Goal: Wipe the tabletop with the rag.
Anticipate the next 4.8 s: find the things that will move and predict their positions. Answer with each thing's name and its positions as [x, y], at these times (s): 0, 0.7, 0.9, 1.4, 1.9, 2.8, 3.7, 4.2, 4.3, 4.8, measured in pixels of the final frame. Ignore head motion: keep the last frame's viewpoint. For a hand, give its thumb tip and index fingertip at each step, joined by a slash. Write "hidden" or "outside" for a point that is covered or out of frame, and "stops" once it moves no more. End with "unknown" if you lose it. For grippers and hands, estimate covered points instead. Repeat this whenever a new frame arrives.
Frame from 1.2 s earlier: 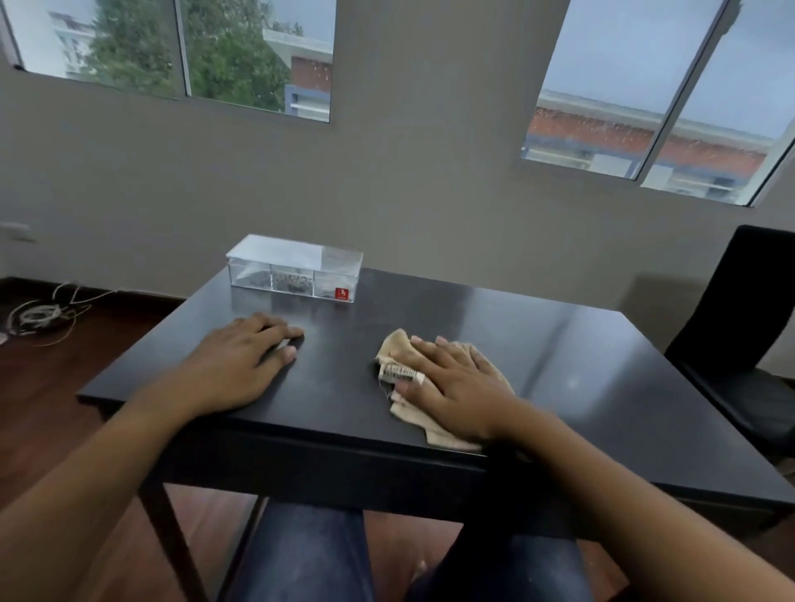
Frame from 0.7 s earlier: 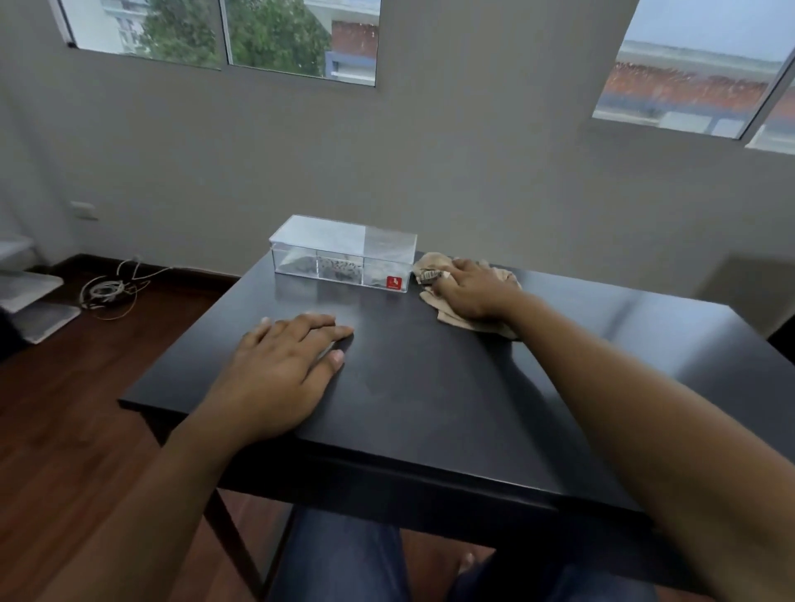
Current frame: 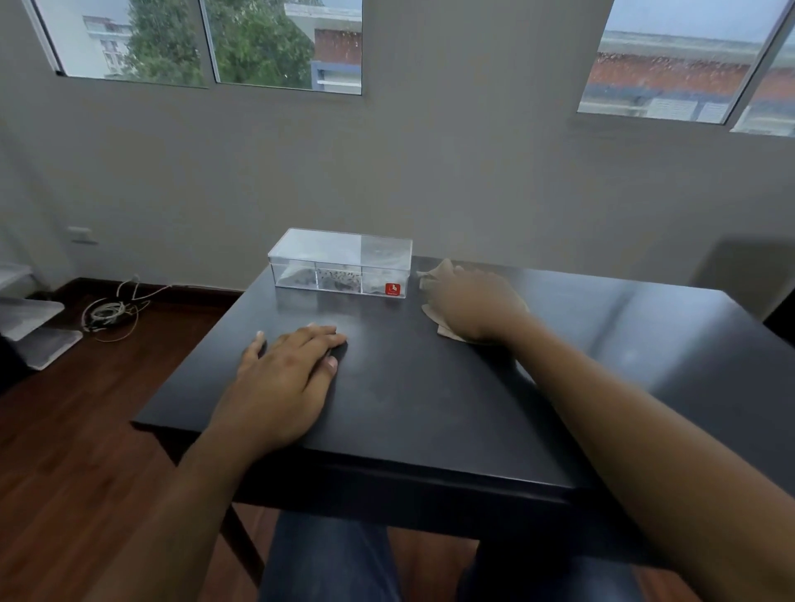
beige rag: [472, 300] [461, 389] [511, 417] outside [576, 350] outside [578, 383] [442, 391] [390, 384] [351, 387]
left hand: [328, 354]/[343, 333] [368, 376]/[386, 354] [418, 386]/[433, 362] [479, 378]/[477, 357] [469, 375]/[465, 363] [502, 368]/[486, 342] [462, 371]/[458, 338] [290, 369]/[293, 337] [269, 359]/[276, 332] [300, 314]/[297, 338]
right hand: [442, 292]/[449, 267] [413, 375]/[420, 328] [462, 398]/[465, 346] [742, 384]/[746, 355] [534, 335]/[537, 305] [762, 381]/[774, 363] [526, 371]/[522, 330] [381, 391]/[386, 334] [327, 383]/[338, 330] [379, 322]/[395, 295]

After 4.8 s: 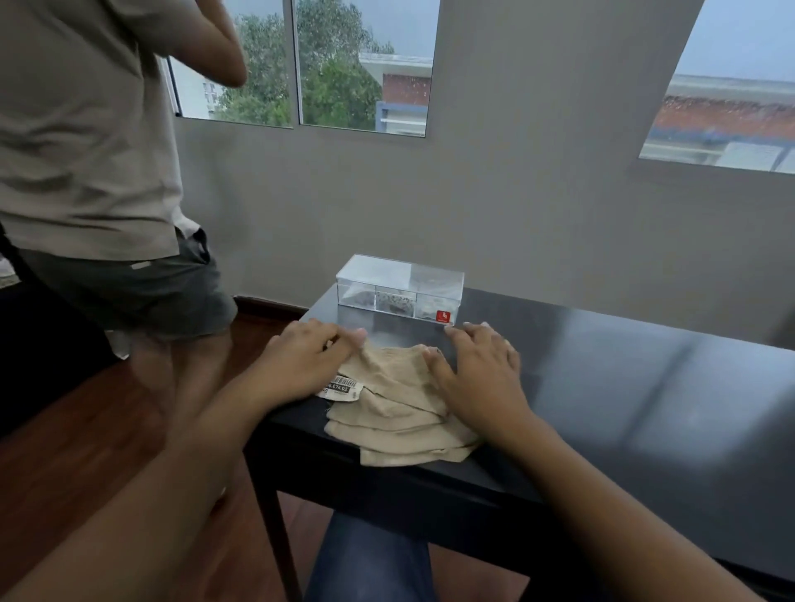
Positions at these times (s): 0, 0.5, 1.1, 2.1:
beige rag: [400, 402] [400, 430] [552, 471] outside
left hand: [363, 331]/[356, 352] [398, 394]/[379, 370] [537, 438]/[532, 416] outside
right hand: [431, 346]/[447, 324] [429, 385]/[433, 377] [595, 430]/[605, 425] outside

